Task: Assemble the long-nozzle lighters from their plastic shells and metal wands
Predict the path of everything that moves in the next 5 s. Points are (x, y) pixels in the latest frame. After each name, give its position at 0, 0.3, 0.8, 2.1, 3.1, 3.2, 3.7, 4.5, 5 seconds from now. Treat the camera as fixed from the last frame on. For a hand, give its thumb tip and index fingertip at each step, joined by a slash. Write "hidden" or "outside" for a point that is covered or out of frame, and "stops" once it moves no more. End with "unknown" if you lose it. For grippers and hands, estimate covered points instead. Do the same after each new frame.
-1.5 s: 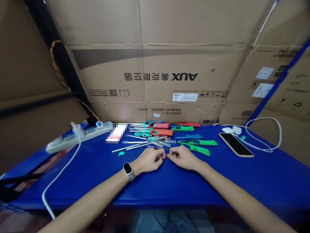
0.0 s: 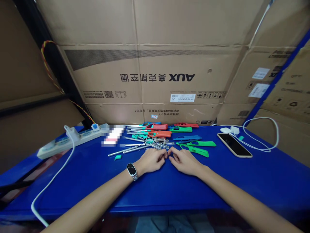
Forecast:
green plastic lighter shell half: (197, 150) (197, 150) (197, 150) (198, 148) (159, 152) stops
left hand: (162, 159)/(166, 159) (162, 159)/(166, 159) (161, 158)/(166, 159) (187, 151)/(184, 151) (152, 156)/(153, 155) (151, 155)/(152, 152) (136, 145)/(137, 146) (136, 144)/(136, 145) (137, 143)/(138, 144)
right hand: (171, 159)/(169, 156) (172, 159)/(169, 157) (173, 159)/(171, 161) (194, 152)/(193, 151) (160, 155)/(160, 154) (161, 156)/(161, 154) (155, 141)/(154, 144) (153, 139)/(151, 139) (158, 140)/(157, 139)

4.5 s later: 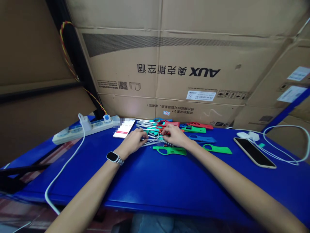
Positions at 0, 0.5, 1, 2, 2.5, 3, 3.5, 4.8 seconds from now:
metal wand with wired lighter mechanism: hidden hidden hidden (156, 144) (161, 142) (164, 145) (162, 146) (159, 149)
left hand: (147, 139)/(147, 140) (147, 138)/(148, 140) (150, 140)/(150, 138) (155, 135)/(155, 138) (159, 137)/(161, 139) (163, 146)/(163, 143) (160, 147)/(159, 147) (167, 151)/(165, 152)
right hand: (164, 136)/(162, 136) (169, 138)/(168, 136) (171, 138)/(170, 137) (176, 140)/(176, 136) (173, 147)/(174, 146) (174, 149)/(177, 152) (175, 149)/(178, 150) (176, 151)/(176, 154)

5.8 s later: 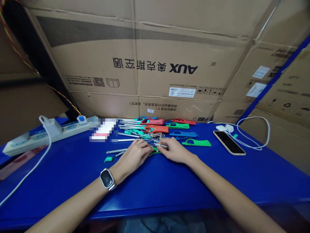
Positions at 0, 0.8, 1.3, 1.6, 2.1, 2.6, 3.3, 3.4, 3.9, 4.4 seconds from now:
left hand: (152, 152)/(154, 153) (152, 153)/(154, 155) (153, 158)/(155, 157) stops

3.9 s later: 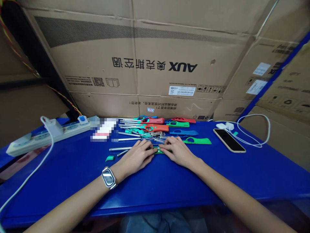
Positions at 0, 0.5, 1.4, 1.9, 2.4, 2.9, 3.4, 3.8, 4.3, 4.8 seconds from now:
left hand: (154, 155)/(159, 152) (154, 156)/(160, 152) (147, 148)/(150, 148) (147, 149)/(150, 151) (147, 149)/(148, 151) (146, 149)/(146, 152) (147, 146)/(146, 150) (145, 148)/(144, 153) stops

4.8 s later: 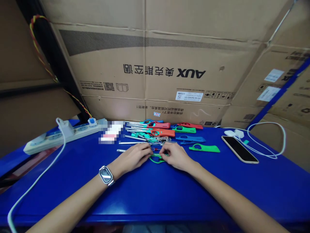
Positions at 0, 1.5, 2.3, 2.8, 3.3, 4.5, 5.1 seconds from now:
left hand: (150, 155)/(152, 157) (149, 157)/(153, 155) (144, 156)/(151, 156) (144, 156)/(149, 157) (146, 155)/(149, 158) (149, 156)/(147, 161) (151, 159)/(154, 161)

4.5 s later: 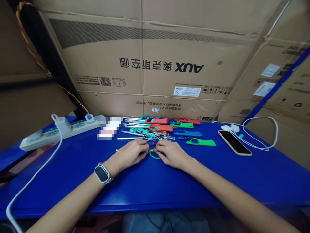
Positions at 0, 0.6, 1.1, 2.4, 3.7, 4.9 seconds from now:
green plastic lighter shell half: (161, 153) (161, 153) (162, 153) (163, 154) (166, 153) (168, 154)
left hand: (147, 151)/(145, 155) (149, 153)/(152, 155) (149, 153)/(154, 154) (148, 154)/(154, 154) (153, 155)/(155, 155) (160, 161)/(166, 155)
right hand: (156, 152)/(155, 153) (159, 153)/(154, 154) (160, 151)/(156, 151) (160, 150)/(159, 151) (173, 161)/(166, 155) (172, 166)/(166, 157)

